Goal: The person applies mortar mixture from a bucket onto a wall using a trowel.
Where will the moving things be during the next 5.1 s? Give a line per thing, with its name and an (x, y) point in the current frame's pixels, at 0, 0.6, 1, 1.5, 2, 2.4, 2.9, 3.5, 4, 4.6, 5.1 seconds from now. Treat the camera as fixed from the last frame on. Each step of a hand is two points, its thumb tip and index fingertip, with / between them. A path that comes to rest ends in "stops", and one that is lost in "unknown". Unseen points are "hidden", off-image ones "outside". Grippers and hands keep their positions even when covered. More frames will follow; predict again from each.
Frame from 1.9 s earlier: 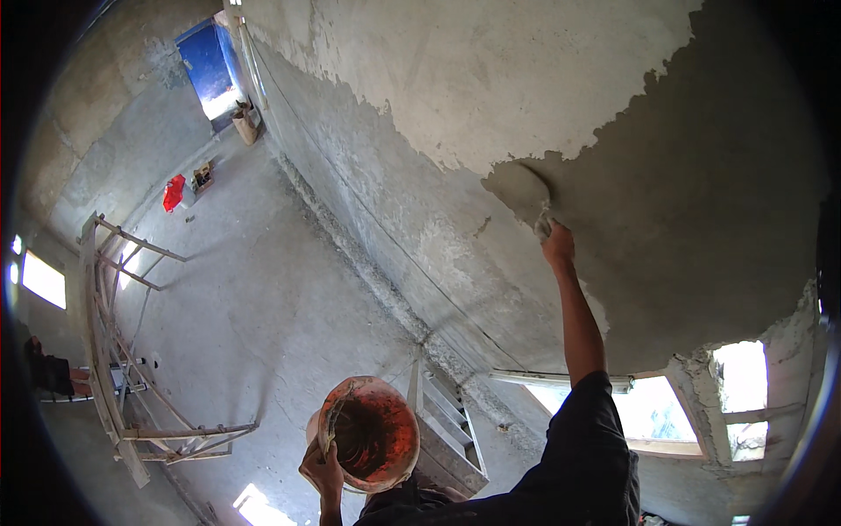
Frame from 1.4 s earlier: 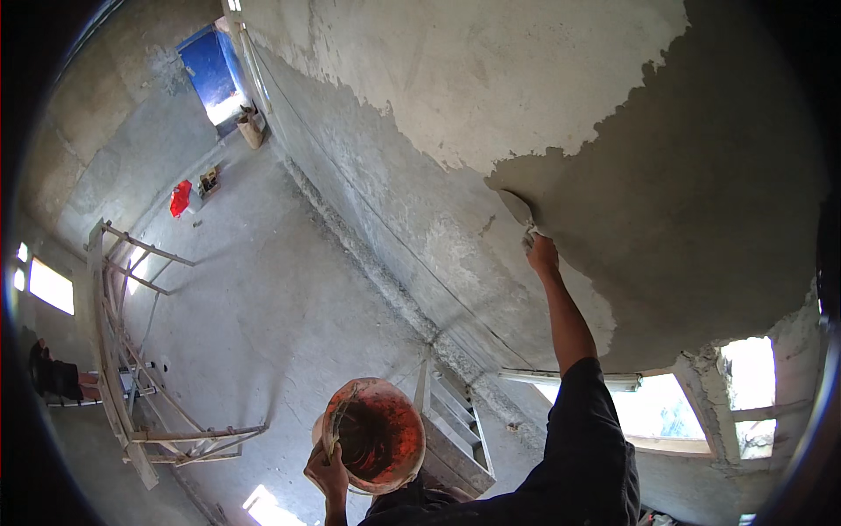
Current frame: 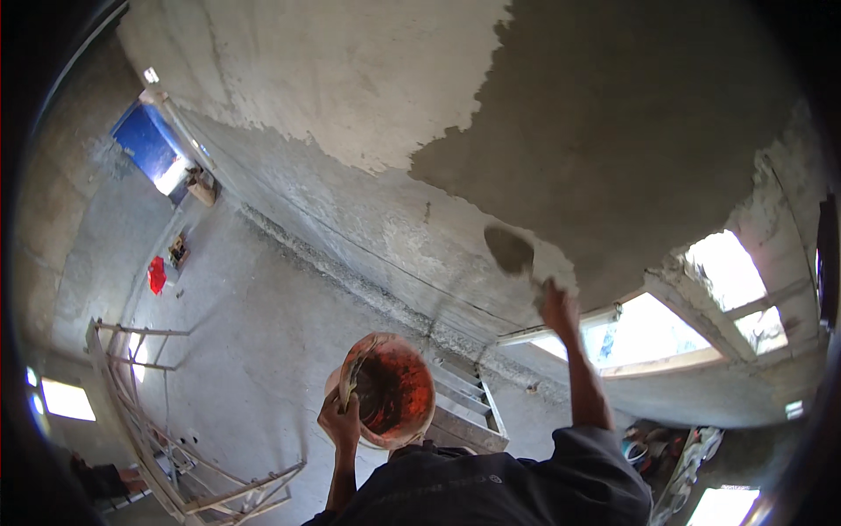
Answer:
orange mortar bucket: (385, 391) (458, 356) (488, 368) (487, 367) (453, 347) (410, 362) (369, 419) (364, 434) (372, 433) stops
pointed metal trowel: (513, 254) (472, 381) (464, 366) (444, 358) (485, 357) (466, 293) (431, 189) (432, 172) (424, 182) (441, 153) (445, 160)
left hand: (353, 397)/(342, 392) (429, 347)/(422, 337) (453, 357)/(443, 351) (453, 362)/(444, 357) (414, 342)/(404, 339) (372, 369)/(364, 366) (338, 441)/(333, 441) (337, 452)/(335, 458) (341, 453)/(340, 462) (339, 456)/(337, 463) (344, 452)/(341, 457)
right hand: (537, 303)/(548, 284) (487, 421)/(491, 415) (469, 395)/(470, 398) (459, 395)/(460, 385) (499, 411)/(493, 393) (481, 338)/(486, 322) (441, 227)/(448, 216) (439, 201)/(446, 197) (436, 212)/(437, 204) (450, 181)/(454, 180) (459, 182)/(463, 173)

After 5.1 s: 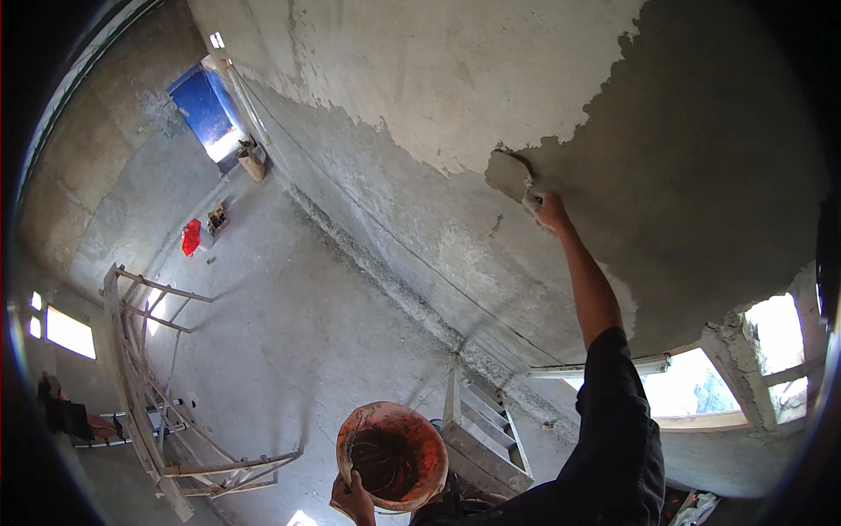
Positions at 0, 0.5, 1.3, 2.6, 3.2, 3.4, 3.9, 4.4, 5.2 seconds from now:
orange mortar bucket: (392, 456) (387, 455) (388, 448) (524, 408) (525, 406) (520, 402) (450, 392) (389, 442) (404, 440)
pointed metal trowel: (513, 176) (498, 183) (534, 227) (491, 386) (483, 383) (519, 391) (531, 304) (512, 171) (515, 175)
left hand: (357, 471)/(351, 473) (350, 472)/(344, 472) (351, 464)/(344, 463) (485, 399)/(474, 394) (475, 384)/(464, 380) (471, 380)/(460, 375) (404, 395)/(392, 386) (350, 459)/(344, 456) (364, 454)/(359, 451)
right hand: (525, 201)/(529, 193) (511, 212)/(515, 205) (544, 270)/(550, 263) (497, 422)/(496, 426) (500, 426)/(489, 433) (522, 452)/(517, 447) (540, 354)/(549, 340) (517, 204)/(527, 194) (534, 206)/(542, 200)

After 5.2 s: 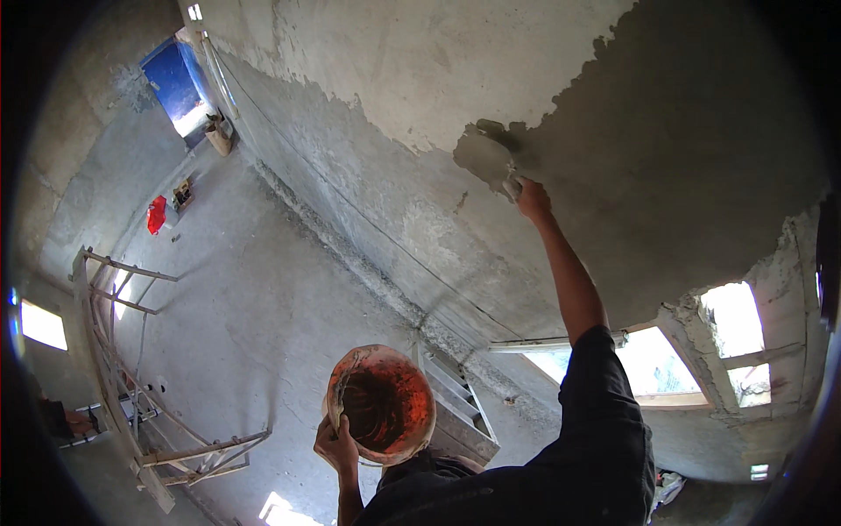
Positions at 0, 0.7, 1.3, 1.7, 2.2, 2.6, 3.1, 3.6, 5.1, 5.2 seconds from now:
orange mortar bucket: (380, 405) (376, 418) (380, 416) (379, 419) (379, 418) (378, 422) (378, 418) (376, 402) (504, 373) (503, 373)
pointed metal trowel: (493, 156) (486, 154) (523, 150) (485, 156) (488, 153) (494, 138) (511, 151) (521, 227) (515, 341) (514, 340)
left hand: (342, 419)/(337, 416) (342, 434)/(335, 433) (347, 433)/(340, 429) (347, 435)/(338, 432) (347, 432)/(340, 430) (347, 436)/(341, 436) (346, 430)/(339, 429) (342, 411)/(337, 409) (461, 352)/(440, 357) (460, 346)/(439, 353)
right hand: (509, 187)/(516, 181) (497, 179)/(508, 177) (527, 180)/(538, 181) (500, 176)/(509, 174) (499, 174)/(510, 174) (501, 166)/(510, 169) (520, 177)/(530, 180) (534, 281)/(547, 264) (529, 374)/(519, 383) (529, 374)/(518, 383)

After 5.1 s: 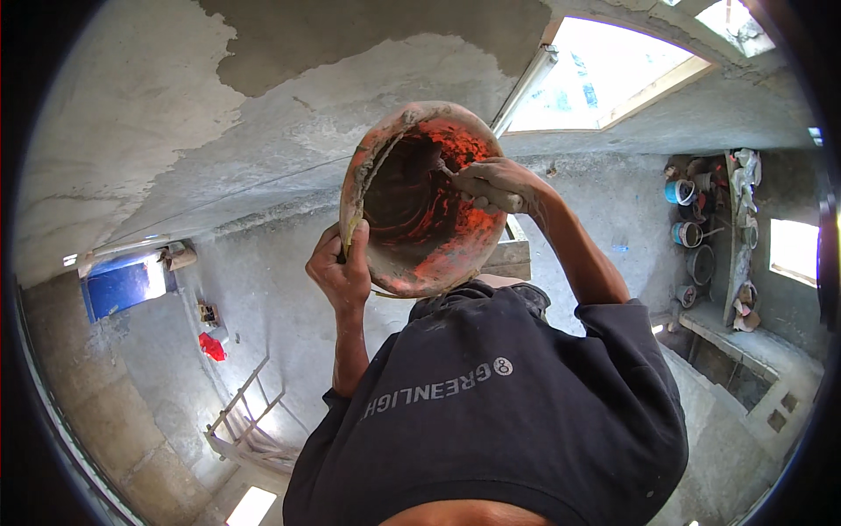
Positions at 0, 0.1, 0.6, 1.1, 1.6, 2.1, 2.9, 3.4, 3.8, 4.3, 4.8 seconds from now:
orange mortar bucket: (423, 199) (422, 199) (424, 203) (417, 207) (412, 212) (372, 201) (380, 276) (384, 275) (386, 264) (393, 269) (395, 265)
pointed metal trowel: (420, 158) (418, 159) (390, 177) (385, 193) (378, 208) (418, 205) (306, 20) outside (284, 10) (271, 6) outside
left hand: (362, 225)/(360, 241) (357, 221)/(355, 239) (355, 208)/(355, 216) (342, 199)/(344, 198) (338, 189)/(338, 189) (312, 201)/(311, 216) (352, 299)/(350, 302) (358, 300)/(357, 304) (360, 285)/(358, 289) (368, 285)/(364, 288) (370, 282)/(367, 287)
right hand: (463, 170)/(463, 185) (462, 170)/(464, 186) (434, 187)/(432, 189) (433, 205)/(427, 199) (430, 212)/(419, 206) (486, 231)/(470, 208) (345, 43)/(342, 25) (350, 4)/outside (323, 19)/(330, 5) (314, 11)/outside outside

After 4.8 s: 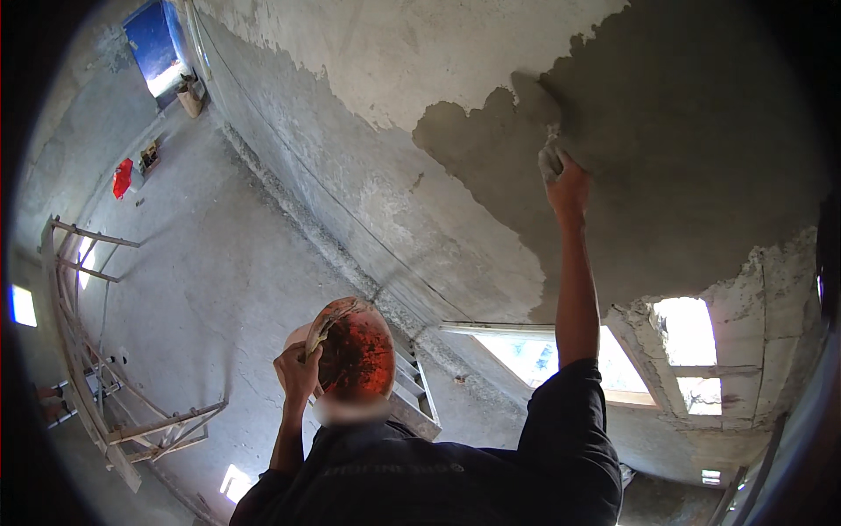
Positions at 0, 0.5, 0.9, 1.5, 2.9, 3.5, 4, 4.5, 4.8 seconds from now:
orange mortar bucket: (347, 359) (349, 360) (351, 360) (353, 360) (375, 344) (427, 356) (424, 354) (437, 362) (446, 347)
pointed metal trowel: (540, 105) (563, 105) (501, 141) (527, 119) (474, 301) (424, 345) (398, 366) (382, 336) (417, 340)
left hand: (318, 350)/(309, 349) (319, 351)/(311, 347) (322, 350)/(313, 346) (325, 347)/(316, 348) (344, 324)/(335, 323) (377, 334)/(369, 330) (366, 322)/(363, 318) (382, 338)/(374, 330) (379, 318)/(372, 316)
right hand: (539, 158)/(553, 151) (555, 161)/(568, 152) (514, 178)/(527, 170) (539, 161)/(551, 154) (489, 367)/(500, 350) (425, 385)/(411, 387) (419, 407)/(417, 402) (396, 396)/(402, 379) (425, 404)/(415, 387)

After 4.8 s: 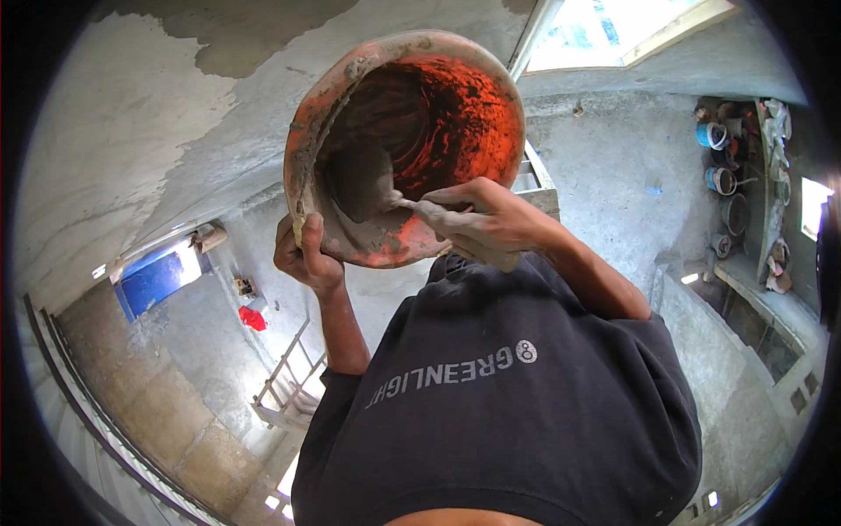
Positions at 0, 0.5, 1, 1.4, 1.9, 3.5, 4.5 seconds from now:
orange mortar bucket: (405, 149) (407, 142) (389, 135) (393, 134) (381, 125) (402, 245) (405, 241)
pointed metal trowel: (364, 183) (382, 181) (397, 166) (355, 160) (337, 150) (259, 19) (233, 22)
left hand: (310, 216)/(317, 215) (317, 219)/(314, 212) (298, 227)/(292, 212) (297, 222)/(302, 214) (275, 219)/(282, 191) (392, 288)/(396, 288) (394, 280)/(406, 284)
right hand: (436, 219)/(427, 207) (443, 215)/(441, 197) (449, 198)/(452, 216) (412, 196)/(411, 188) (386, 198)/(388, 191) (310, 20)/(298, 1) (279, 13)/outside

